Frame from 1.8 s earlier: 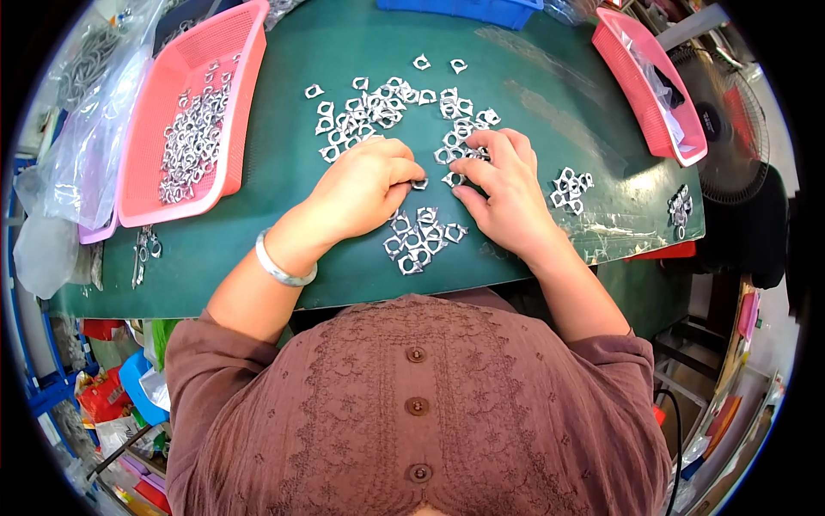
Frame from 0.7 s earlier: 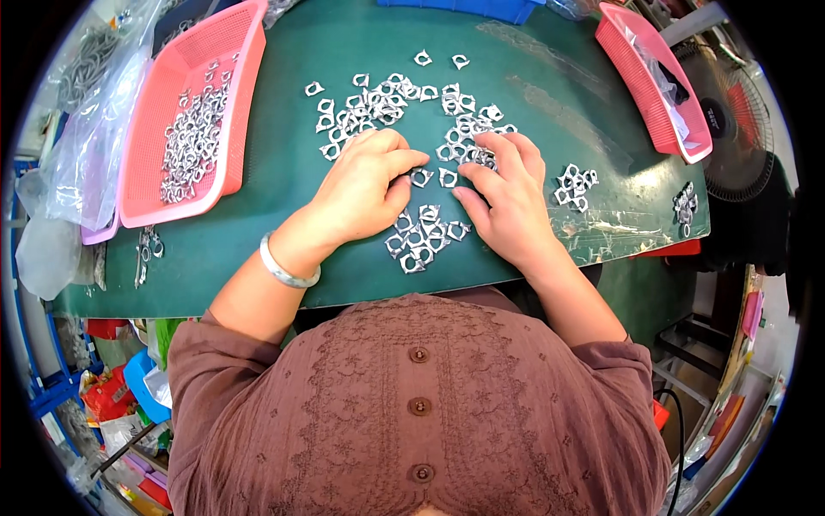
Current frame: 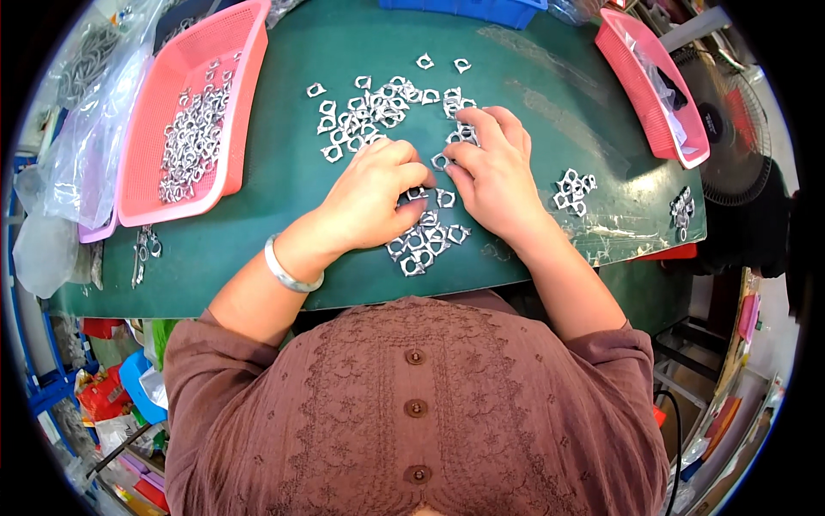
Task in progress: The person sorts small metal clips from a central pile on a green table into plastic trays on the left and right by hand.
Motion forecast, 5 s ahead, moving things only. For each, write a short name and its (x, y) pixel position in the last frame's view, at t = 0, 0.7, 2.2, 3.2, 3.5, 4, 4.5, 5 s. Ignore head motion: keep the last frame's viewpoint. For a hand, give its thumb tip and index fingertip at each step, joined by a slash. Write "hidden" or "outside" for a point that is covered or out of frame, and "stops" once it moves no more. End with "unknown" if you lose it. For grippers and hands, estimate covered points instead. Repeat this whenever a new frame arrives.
silver ring clip: (441, 161) (437, 165) (451, 183) (446, 195) (441, 208) (431, 229) stops
silver ring clip: hidden hidden (455, 140) (439, 163) (432, 210) (422, 215) stops
silver ring clip: hidden hidden hidden (470, 156) (470, 156) (457, 163) (445, 164) (442, 168)
left hand: (416, 203)/(426, 186) (409, 197)/(413, 176) (441, 155)/(445, 132) (427, 156)/(440, 150) (441, 214)/(444, 203) (449, 168)/(459, 153) (430, 168)/(456, 137) (435, 177)/(448, 156)
right hand: (453, 169)/(452, 152) (448, 172)/(444, 161) (461, 192)/(459, 178) (473, 208)/(468, 193) (483, 179)/(487, 155) (478, 188)/(475, 172) (476, 192)/(482, 164) (476, 194)/(480, 172)

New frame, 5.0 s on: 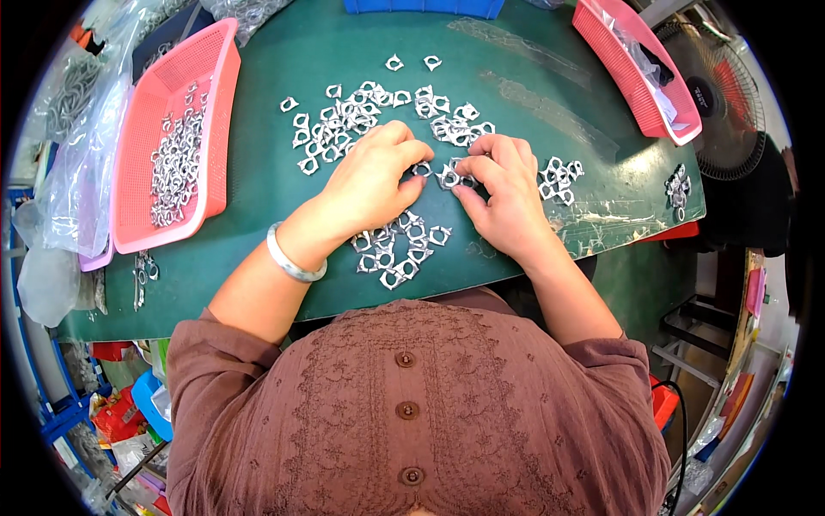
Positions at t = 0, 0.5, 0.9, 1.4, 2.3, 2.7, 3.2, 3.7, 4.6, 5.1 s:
silver ring clip: (449, 178) (446, 184) (448, 190) (454, 197) (479, 214) (479, 214) (471, 201) (439, 174) (436, 170) (437, 163)
left hand: (416, 179)/(427, 156) (405, 176)/(431, 147) (407, 178)/(430, 151) (405, 178)/(423, 160) (400, 176)/(418, 157) (399, 176)/(420, 158) (436, 195)/(445, 180) (432, 161)/(439, 179) (433, 163)/(428, 177) (432, 158)/(435, 174)
right hand: (459, 192)/(460, 169) (463, 190)/(464, 182) (462, 198)/(462, 183) (464, 207)/(469, 195) (501, 221)/(507, 217) (486, 237)/(489, 208) (471, 219)/(481, 200) (448, 191)/(445, 178) (441, 185)/(440, 176) (440, 178)/(445, 165)

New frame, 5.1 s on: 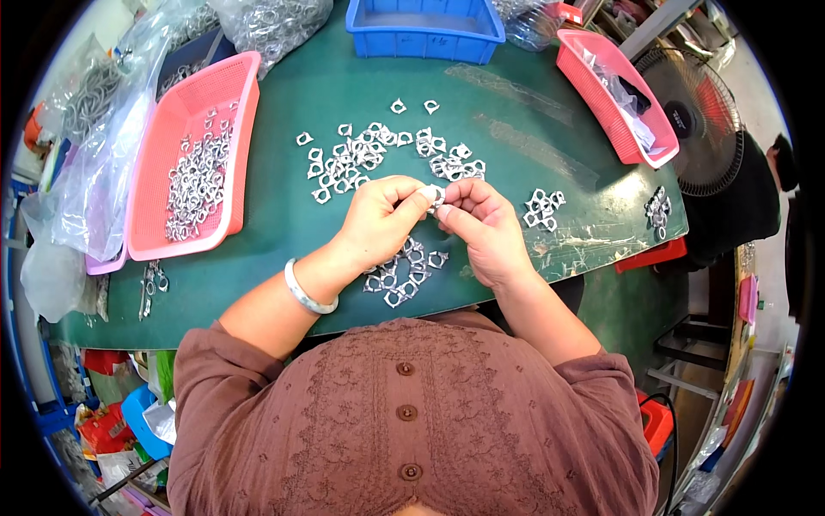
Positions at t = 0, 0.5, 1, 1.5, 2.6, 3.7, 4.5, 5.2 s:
silver ring clip: (434, 196) (434, 196) (435, 196) (432, 193) (438, 194) (442, 201) (549, 200) hidden
left hand: (431, 191)/(433, 206) (430, 192)/(432, 207) (430, 193)/(431, 205) (427, 187)/(433, 199) (430, 190)/(441, 198) (421, 200)/(450, 174) (414, 209)/(429, 181) (417, 195)/(425, 187)
right hand: (438, 209)/(442, 198) (438, 209)/(442, 198) (439, 210)/(443, 198) (438, 209)/(434, 204) (450, 203)/(440, 211) (454, 208)/(448, 210) (547, 207)/(549, 201) (463, 219)/(466, 215)

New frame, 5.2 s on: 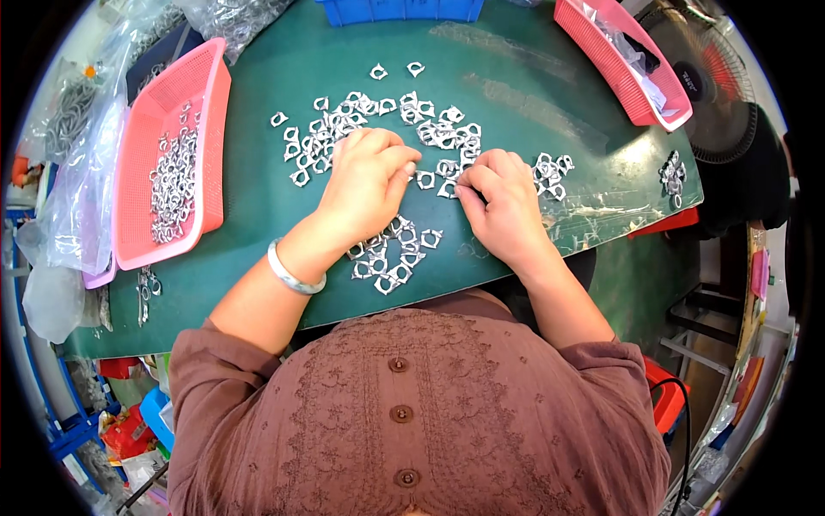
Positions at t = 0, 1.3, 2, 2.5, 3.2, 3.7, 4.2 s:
silver ring clip: (410, 174) (415, 203) (415, 203) hidden hidden hidden hidden
silver ring clip: (447, 188) (441, 178) (451, 204) (449, 204) (425, 220) (425, 220) hidden
silver ring clip: hidden hidden (447, 170) (447, 170) (447, 172) (444, 178) (445, 208)
left hand: (406, 166)/(415, 158) (413, 227)/(420, 188) (412, 228)/(420, 186) (425, 238)/(441, 196) (431, 192)/(442, 168) (428, 195)/(439, 171) (433, 214)/(443, 193)
right hand: (460, 189)/(463, 185) (450, 181)/(450, 171) (471, 213)/(468, 205) (474, 213)/(468, 203) (477, 196)/(476, 176) (475, 199)/(473, 179) (483, 184)/(470, 169)

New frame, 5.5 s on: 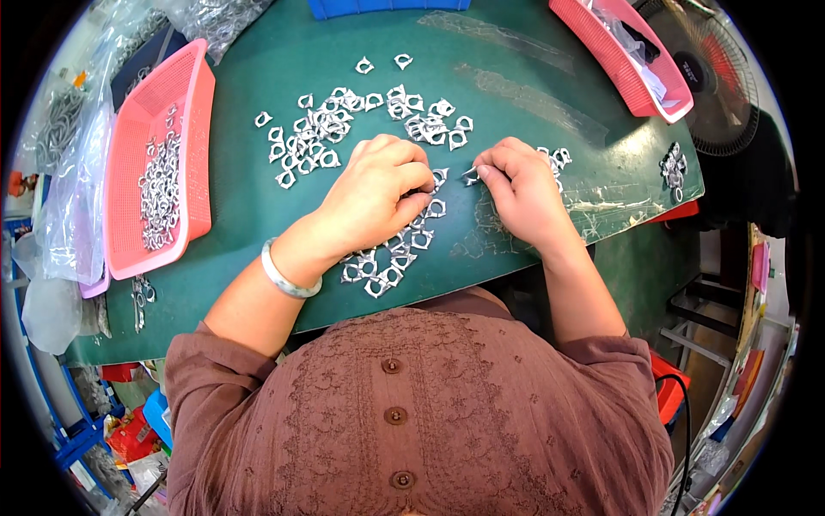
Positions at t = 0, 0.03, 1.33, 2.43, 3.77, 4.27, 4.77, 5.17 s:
silver ring clip: (470, 175) (471, 175) (442, 179) (457, 207) stops
silver ring clip: (464, 124) (464, 124) (464, 124) (464, 124) (464, 124) (470, 127) (469, 134) (459, 167)
left hand: (422, 199)/(426, 189) (422, 198)/(425, 190) (420, 188)/(424, 168) (415, 184)/(438, 167) unknown
right hand: (480, 170)/(476, 169) (482, 170)/(477, 168) (455, 184)/(450, 180) (489, 162)/(476, 155) (476, 158)/(465, 145) (477, 125)/(472, 120) (476, 133)/(473, 130) (452, 141)/(445, 131)

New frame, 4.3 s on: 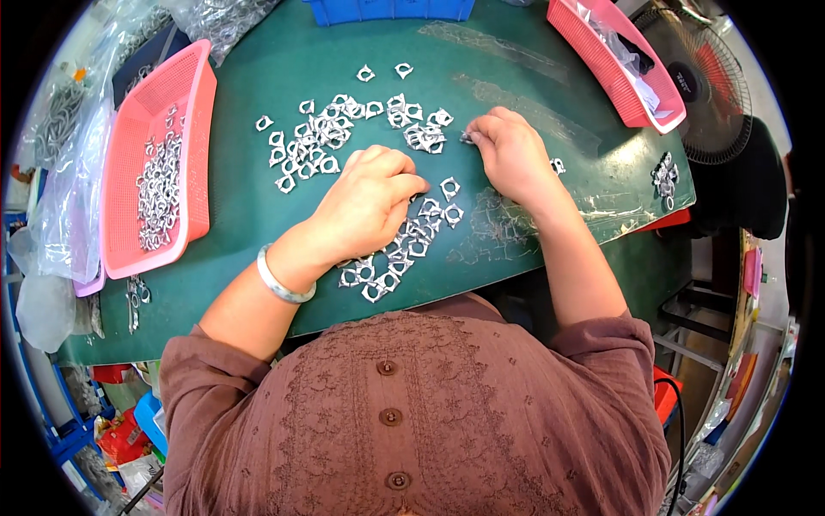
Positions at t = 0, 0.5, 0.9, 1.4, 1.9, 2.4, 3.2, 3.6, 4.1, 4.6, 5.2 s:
silver ring clip: (467, 137) (466, 144) (455, 176) (455, 176) (455, 176) (455, 176) hidden hidden hidden hidden hidden
right hand: (473, 135)/(469, 130) (473, 143)/(469, 140) (449, 150)/(442, 141) (452, 138)/(446, 130) (457, 148)/(451, 129) (446, 149)/(434, 135) (442, 166)/(441, 150) (427, 148)/(422, 136) (432, 144)/(433, 135) (450, 152)/(441, 142) (444, 158)/(439, 150)

